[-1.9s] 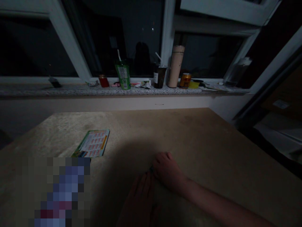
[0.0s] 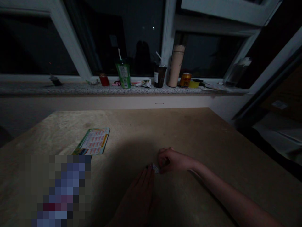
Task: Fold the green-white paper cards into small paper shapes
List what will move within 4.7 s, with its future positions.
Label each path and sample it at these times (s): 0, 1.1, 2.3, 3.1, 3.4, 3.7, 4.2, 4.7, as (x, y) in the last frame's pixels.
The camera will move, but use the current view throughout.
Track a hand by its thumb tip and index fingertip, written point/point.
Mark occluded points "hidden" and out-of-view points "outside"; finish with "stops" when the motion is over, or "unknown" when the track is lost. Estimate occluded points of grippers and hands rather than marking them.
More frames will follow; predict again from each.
small folded green-white paper boat: (156, 168) (155, 169) (155, 168) (153, 165) (151, 165) stops
left hand: (152, 194)/(155, 172) (150, 198)/(156, 172) (148, 173)/(154, 168) (152, 172)/(156, 164) (152, 171)/(154, 163) (150, 168)/(151, 158) (150, 167)/(153, 163) (153, 177)/(151, 160)
right hand: (161, 174)/(162, 169) (159, 174)/(159, 170) (157, 176)/(157, 166) (154, 171)/(152, 161) (152, 170)/(151, 163) (155, 169)/(148, 164) (155, 170)/(146, 166) (154, 167)/(153, 158)

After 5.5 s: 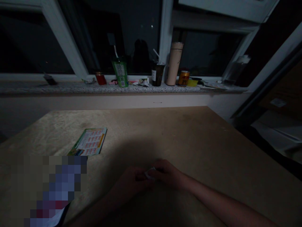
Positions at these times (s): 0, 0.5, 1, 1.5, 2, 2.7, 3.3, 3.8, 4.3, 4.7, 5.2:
small folded green-white paper boat: (150, 173) (150, 178) (154, 182) (150, 170) (153, 171) (152, 174) (151, 173) (151, 174) (151, 175) stops
left hand: (153, 184)/(152, 188) (154, 183)/(156, 184) (152, 177)/(153, 194) (148, 167)/(150, 177) (141, 180)/(150, 173) (141, 206)/(155, 185) (143, 209)/(159, 185) (143, 212)/(158, 184) (145, 217)/(158, 185) (146, 216)/(157, 184) (146, 202)/(160, 181)
right hand: (148, 172)/(156, 181) (147, 171)/(149, 185) (148, 171)/(152, 187) (148, 169)/(152, 178) (152, 174)/(156, 174) (156, 183)/(161, 178) (154, 182)/(159, 179) (154, 180)/(160, 179) (154, 181)/(160, 178) (154, 178)/(156, 171) (150, 169)/(154, 169)

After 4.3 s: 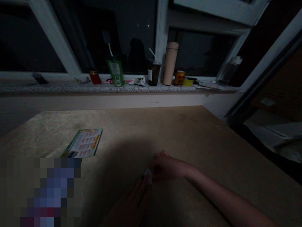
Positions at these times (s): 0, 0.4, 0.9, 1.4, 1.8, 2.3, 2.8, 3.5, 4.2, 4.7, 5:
left hand: (142, 219)/(155, 186) (143, 217)/(155, 184) (143, 203)/(157, 181) (143, 203)/(155, 181) (143, 203)/(156, 181) (143, 211)/(153, 182) (141, 208)/(154, 183) (139, 209)/(155, 183) (145, 184)/(149, 169) (147, 174)/(149, 168) (147, 172)/(150, 170)
right hand: (151, 182)/(157, 178) (152, 179)/(153, 172) (147, 169)/(151, 169) (147, 166)/(148, 168) (147, 171)/(149, 172) (148, 171)/(149, 171) (152, 169)/(152, 172) (154, 165)/(153, 169) (152, 180)/(146, 169) (150, 178)/(147, 161) (148, 173)/(151, 176)

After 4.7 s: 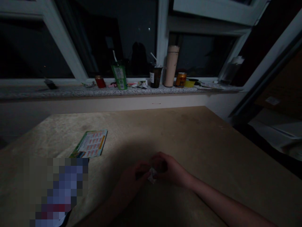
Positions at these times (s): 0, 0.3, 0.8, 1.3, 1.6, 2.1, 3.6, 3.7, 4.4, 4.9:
left hand: (151, 173)/(153, 167) (150, 171)/(154, 169) (151, 173)/(154, 171) (150, 168)/(152, 171) (147, 167)/(150, 169) (144, 173)/(152, 166) (154, 173)/(152, 179) (151, 173)/(154, 176) (152, 171)/(152, 167) (151, 171)/(152, 172)
right hand: (154, 177)/(150, 161) (152, 172)/(155, 175) (148, 175)/(151, 181) (150, 170)/(151, 179) (152, 167)/(153, 177) (154, 166)/(153, 174) (158, 165)/(158, 172) (158, 164)/(160, 172) (158, 164)/(160, 170) (154, 166)/(155, 172)

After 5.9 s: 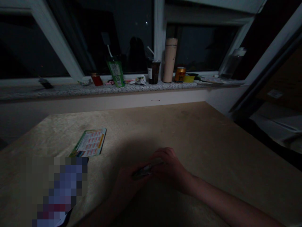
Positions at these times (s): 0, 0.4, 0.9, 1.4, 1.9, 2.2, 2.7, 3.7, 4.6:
small folded green-white paper boat: (147, 169) (148, 167) (149, 167) (150, 167) (152, 168) (153, 169) (155, 169) stops
left hand: (150, 174)/(152, 164) (149, 171)/(151, 167) (150, 169)/(151, 165) (151, 167)/(151, 184) (144, 163)/(145, 183) (146, 164)/(146, 184) (144, 168)/(146, 182) (153, 169)/(154, 189) (149, 165)/(150, 194)
right hand: (152, 173)/(150, 173) (153, 169)/(155, 158) (151, 169)/(156, 182) (153, 168)/(158, 181) (152, 167)/(157, 179) (152, 168)/(155, 180) (150, 170)/(154, 181) (158, 159)/(158, 178) (156, 159)/(158, 169)

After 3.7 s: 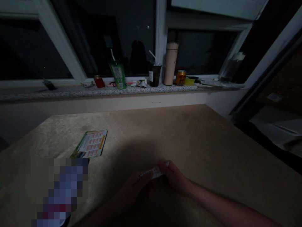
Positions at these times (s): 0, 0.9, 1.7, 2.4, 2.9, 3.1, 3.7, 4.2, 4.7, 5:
small folded green-white paper boat: (155, 172) (155, 173) (153, 167) (154, 167) (154, 162) (153, 162) (153, 163) (151, 163) (151, 157) (151, 156)
left hand: (153, 170)/(155, 191) (150, 167)/(151, 195) (145, 163)/(154, 165) (145, 167)/(151, 166) (145, 165)/(149, 162) (145, 163)/(149, 162) (145, 159)/(150, 161) (143, 158)/(149, 162) (142, 161)/(142, 153) (141, 161)/(141, 151)
right hand: (159, 160)/(158, 180) (157, 161)/(158, 171) (159, 159)/(154, 174) (162, 158)/(152, 171) (165, 153)/(154, 159) (163, 153)/(154, 157) (162, 151)/(158, 154) (159, 154)/(158, 159) (159, 152)/(159, 156) (158, 153)/(159, 153)

